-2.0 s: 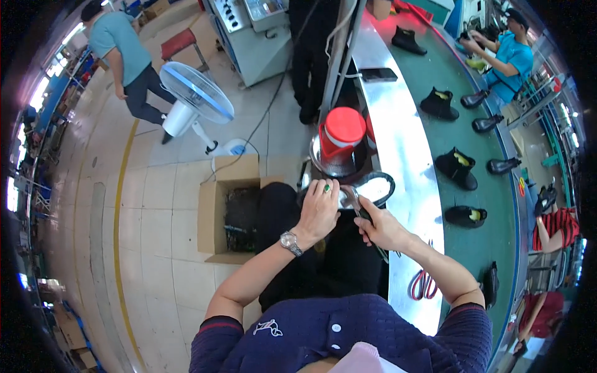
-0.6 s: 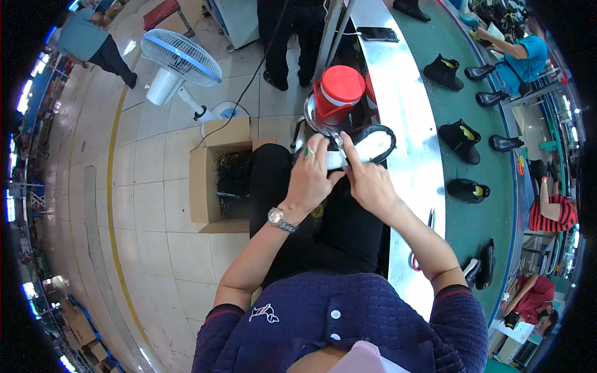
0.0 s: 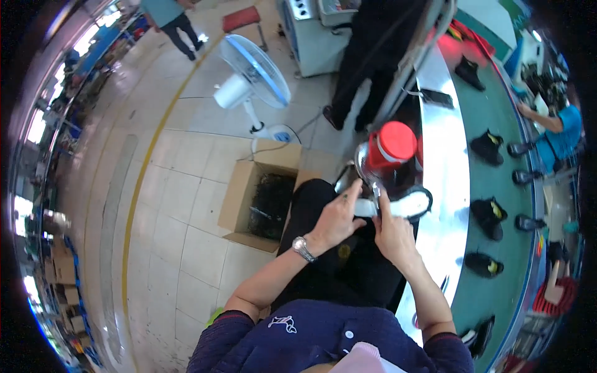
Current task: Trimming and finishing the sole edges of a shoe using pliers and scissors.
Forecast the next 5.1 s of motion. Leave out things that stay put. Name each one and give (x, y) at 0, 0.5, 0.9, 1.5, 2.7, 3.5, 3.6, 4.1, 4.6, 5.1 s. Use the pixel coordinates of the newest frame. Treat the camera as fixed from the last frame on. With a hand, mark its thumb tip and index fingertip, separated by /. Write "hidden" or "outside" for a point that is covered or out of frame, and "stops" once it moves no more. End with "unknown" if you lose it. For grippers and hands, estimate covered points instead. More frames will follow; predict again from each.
black ankle boot with white insole: (387, 206) (372, 224) (325, 219) (348, 235) (338, 234) (342, 233) stops
green-handled pliers: (378, 201) (396, 205) (358, 235) (349, 246) (347, 208) (364, 246) (358, 249) (327, 239) (319, 264) (330, 244)
left hand: (362, 223)/(358, 179) (359, 233)/(353, 192) (312, 215)/(309, 216) (331, 247)/(330, 231) (339, 228)/(338, 209) (310, 233)/(336, 230) (314, 236)/(333, 230) (330, 245)/(327, 224) (320, 264)/(329, 234) (327, 273)/(334, 256)
right hand: (377, 218)/(387, 185) (397, 220)/(398, 193) (366, 254)/(362, 224) (367, 260)/(344, 233) (358, 224)/(337, 194) (371, 260)/(341, 246) (367, 257)/(333, 248) (359, 247)/(323, 226) (348, 268)/(311, 251) (350, 259)/(321, 234)

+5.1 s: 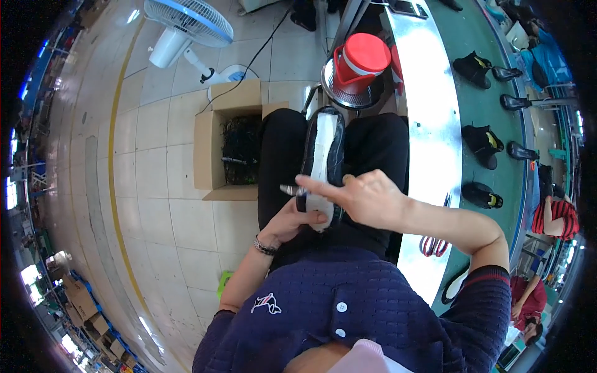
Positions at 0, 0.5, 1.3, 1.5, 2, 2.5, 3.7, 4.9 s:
black ankle boot with white insole: (323, 166) (303, 165) (421, 146) (472, 175) (491, 244) (478, 237) stops
black ankle boot with white insole: (482, 195) (482, 195) (482, 195) (482, 195) (482, 195) (481, 191) (506, 182) (271, 115)
green-handled pliers: (312, 192) (369, 138) (431, 162) stops
left hand: (317, 220)/(320, 198) (296, 209)/(294, 194) (389, 213)/(383, 165) (386, 204)/(397, 67) (440, 45)/outside (33, 232)/(31, 203) (53, 226)/(54, 171) (293, 159)/(254, 106)
right hand: (340, 202)/(299, 181) (365, 155)/(371, 121) (411, 187)/(405, 155) (457, 208)/(474, 189) (490, 245)/(495, 252) (484, 203)/(491, 202) (523, 184)/(519, 187) (309, 152)/(295, 107)

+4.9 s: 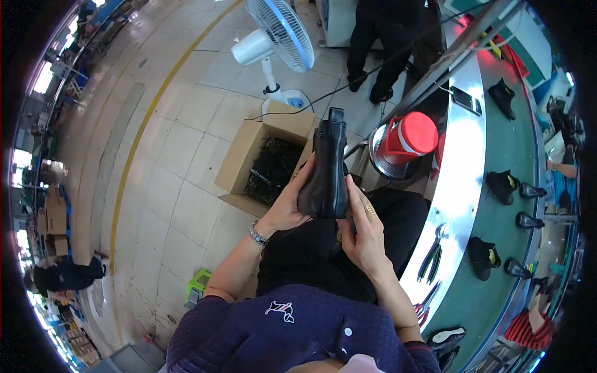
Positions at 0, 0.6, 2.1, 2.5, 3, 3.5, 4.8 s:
black ankle boot with white insole: (326, 173) (324, 203) (358, 227) (358, 228) (356, 224) (357, 223) (350, 225)
green-handled pliers: (434, 254) (438, 242) (392, 218) (395, 218) (392, 191) (401, 180) (436, 242)
thin black strap: hidden (300, 200) (365, 205) (361, 205) (359, 204) (357, 200) (344, 199)
left hand: (324, 216)/(312, 154) (303, 212)/(308, 202) (370, 180)/(373, 170) (372, 175)/(373, 170) (368, 176)/(372, 166) (367, 177)/(371, 167) (357, 187)/(365, 165)
right hand: (341, 217)/(350, 177) (421, 248)/(439, 238) (383, 224)/(390, 195) (390, 227)/(394, 197) (392, 206)/(398, 169) (389, 201)/(406, 164) (411, 308)/(421, 310)

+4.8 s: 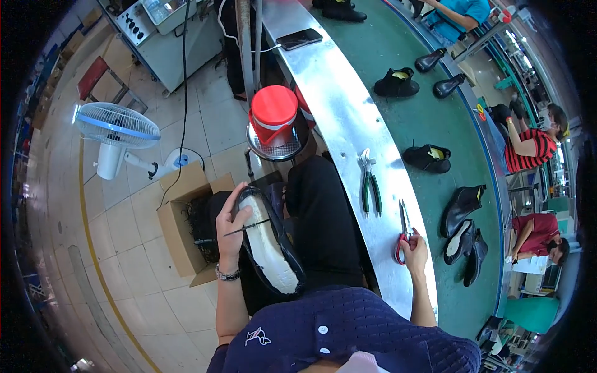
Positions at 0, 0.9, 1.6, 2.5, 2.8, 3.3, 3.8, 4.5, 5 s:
black ankle boot with white insole: (270, 242) (273, 240) (277, 238) (271, 235) (271, 235) (271, 235) (285, 221) (291, 169) (287, 179)
green-handled pliers: (369, 182) (369, 182) (369, 182) (369, 182) (369, 182) (369, 182) (369, 182) (364, 178) (331, 175)
red-handled scissors: (405, 238) (355, 235) (318, 260) (304, 262) (307, 258) (377, 225) (399, 217) stops
thin black strap: (248, 227) (256, 224) (260, 220) (251, 227) (209, 229) (160, 230) hidden hidden hidden
left hand: (249, 208)/(242, 184) (253, 231)/(244, 207) (250, 224)/(248, 224) (243, 225)/(245, 227) (239, 233)/(244, 233) (155, 234)/(149, 230) (305, 223)/(301, 200) (290, 143)/(279, 151) (303, 200)/(281, 148)
right hand: (402, 241)/(412, 234) (359, 254)/(347, 240) (330, 255)/(317, 281) (307, 260)/(311, 283) (306, 262)/(310, 284) (364, 228)/(371, 226) (395, 211)/(403, 201) (359, 175)/(359, 164) (329, 184)/(312, 163)

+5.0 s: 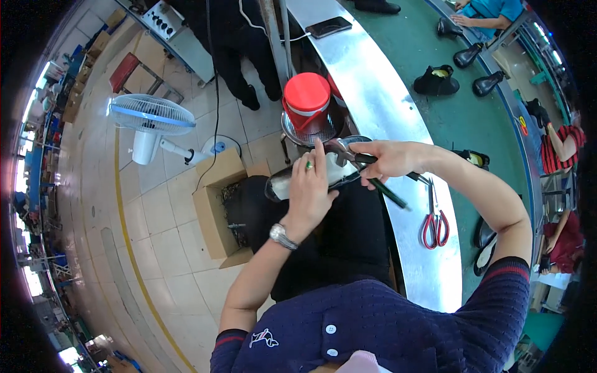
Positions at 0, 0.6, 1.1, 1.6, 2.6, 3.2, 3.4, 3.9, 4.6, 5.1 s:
black ankle boot with white insole: (322, 170) (326, 175) (324, 172) (325, 170) (325, 167) (323, 167) (320, 167) (322, 164) (317, 168) (276, 214)
green-handled pliers: (366, 169) (367, 172) (364, 154) (368, 155) (346, 164) (329, 157) (319, 160) (308, 165) (323, 139) (297, 219)
left hand: (337, 192)/(316, 138) (337, 193)/(330, 160) (337, 185)/(327, 158) (339, 185)/(331, 157) (324, 187)/(314, 155) (314, 186)/(310, 165) (313, 186)/(307, 167) (298, 195)/(287, 163) (295, 196)/(288, 165) (256, 224)/(254, 218)
right hand: (364, 177)/(348, 154) (377, 188)/(363, 156) (361, 164)/(358, 131) (366, 159)/(363, 130) (352, 176)/(341, 142) (337, 177)/(326, 138) (335, 179)/(320, 140) (322, 182)/(311, 144) (332, 153)/(322, 123) (313, 234)/(288, 208)

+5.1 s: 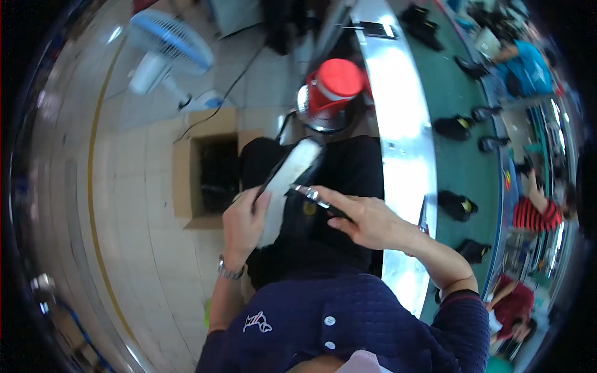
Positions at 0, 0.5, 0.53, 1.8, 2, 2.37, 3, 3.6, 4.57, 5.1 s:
black ankle boot with white insole: (286, 190) (305, 198) (306, 197) (304, 201) (306, 197) (304, 196) (307, 194) (308, 193) (309, 192) (300, 200)
green-handled pliers: (322, 202) (309, 208) (308, 207) (315, 155) (309, 170) (310, 176) (306, 185) (292, 222) (299, 209) (314, 161)
left hand: (269, 196)/(265, 188) (291, 213)/(284, 201) (291, 213)/(285, 200) (304, 182)/(300, 162) (304, 184)/(302, 163) (306, 193)/(300, 166) (294, 198)/(293, 179) (307, 237)/(297, 193) (309, 237)/(293, 189) (292, 213)/(284, 192)
right hand: (335, 222)/(317, 188) (333, 222)/(305, 193) (332, 222)/(303, 193) (330, 171)/(305, 137) (321, 179)/(298, 144) (322, 189)/(300, 153) (320, 198)/(297, 162) (322, 224)/(283, 200) (315, 222)/(287, 191) (326, 175)/(314, 140)

